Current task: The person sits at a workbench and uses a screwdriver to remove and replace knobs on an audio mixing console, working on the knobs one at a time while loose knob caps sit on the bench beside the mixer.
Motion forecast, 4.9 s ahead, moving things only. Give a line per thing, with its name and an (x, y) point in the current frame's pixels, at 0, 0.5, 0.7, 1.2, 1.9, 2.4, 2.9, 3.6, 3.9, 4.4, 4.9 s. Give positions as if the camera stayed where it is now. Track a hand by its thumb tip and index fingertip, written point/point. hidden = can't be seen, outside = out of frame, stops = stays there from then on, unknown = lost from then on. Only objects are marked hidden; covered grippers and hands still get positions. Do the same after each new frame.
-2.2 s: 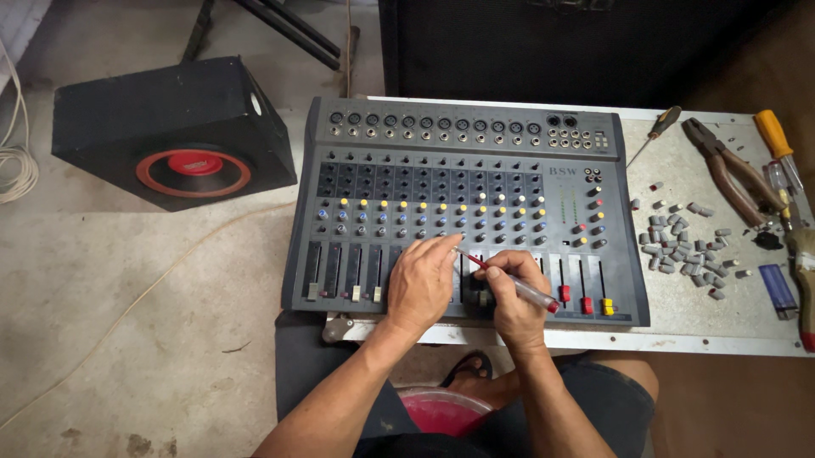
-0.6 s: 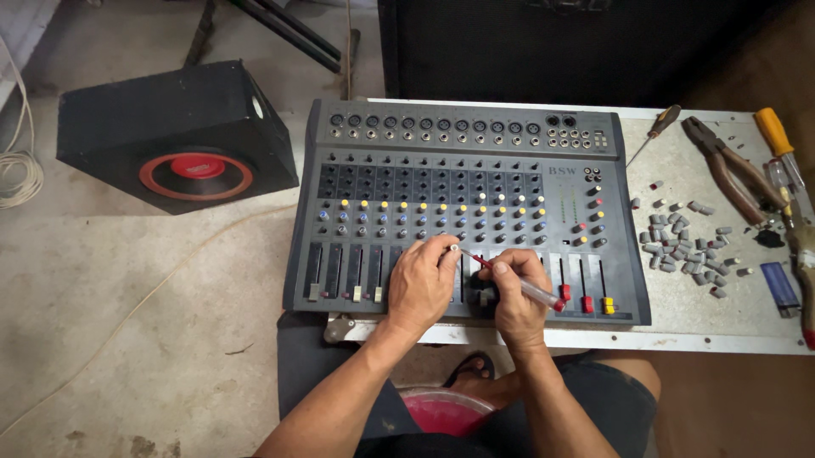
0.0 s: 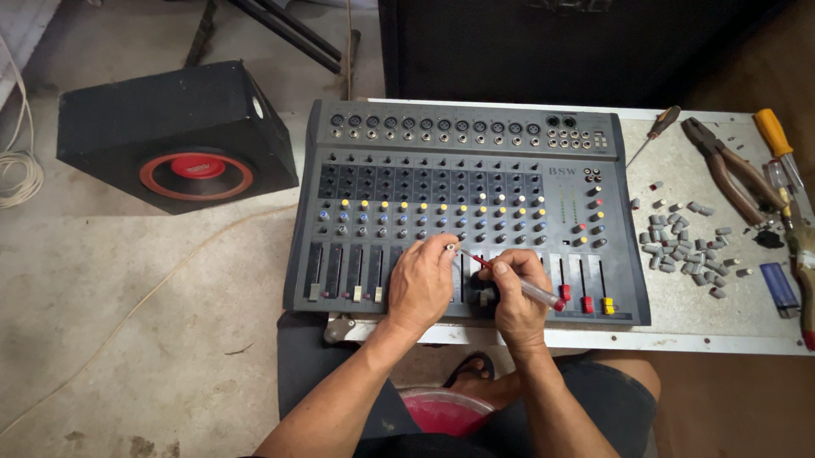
right hand: (500, 263)/(499, 265) (499, 263)/(498, 265) (498, 263)/(498, 264) (493, 270)/(494, 266) (486, 269)/(488, 267) (482, 270)/(483, 267) (487, 270)/(488, 268) (505, 265)/(503, 264) stops

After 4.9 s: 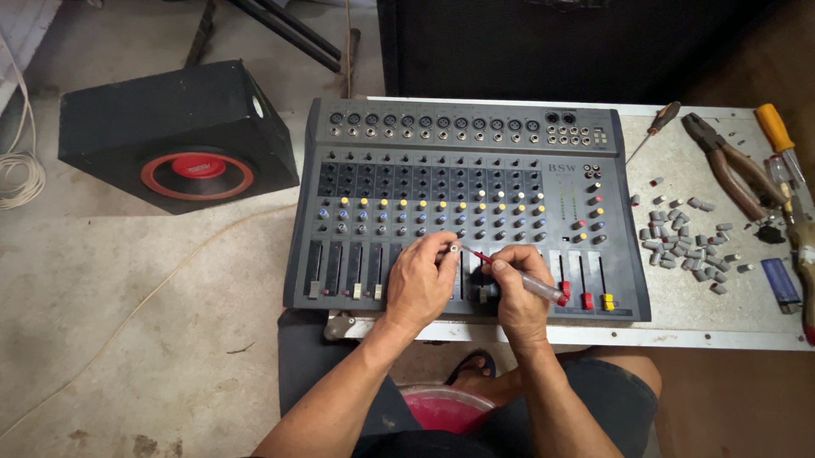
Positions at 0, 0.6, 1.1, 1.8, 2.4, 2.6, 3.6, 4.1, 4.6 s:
clear-handled screwdriver with red ends: (518, 276) (518, 276) (519, 278) (512, 281) (513, 285) (516, 282) (525, 292) stops
small gray knob cap: (453, 248) (452, 247) (455, 249) (459, 251) (487, 259) stops
left hand: (455, 252)/(452, 235) (453, 248)/(454, 237) (455, 252)/(455, 239) (456, 254)/(459, 243) (482, 257)/(487, 249) (483, 259)/(486, 249) (480, 263)/(484, 255) stops

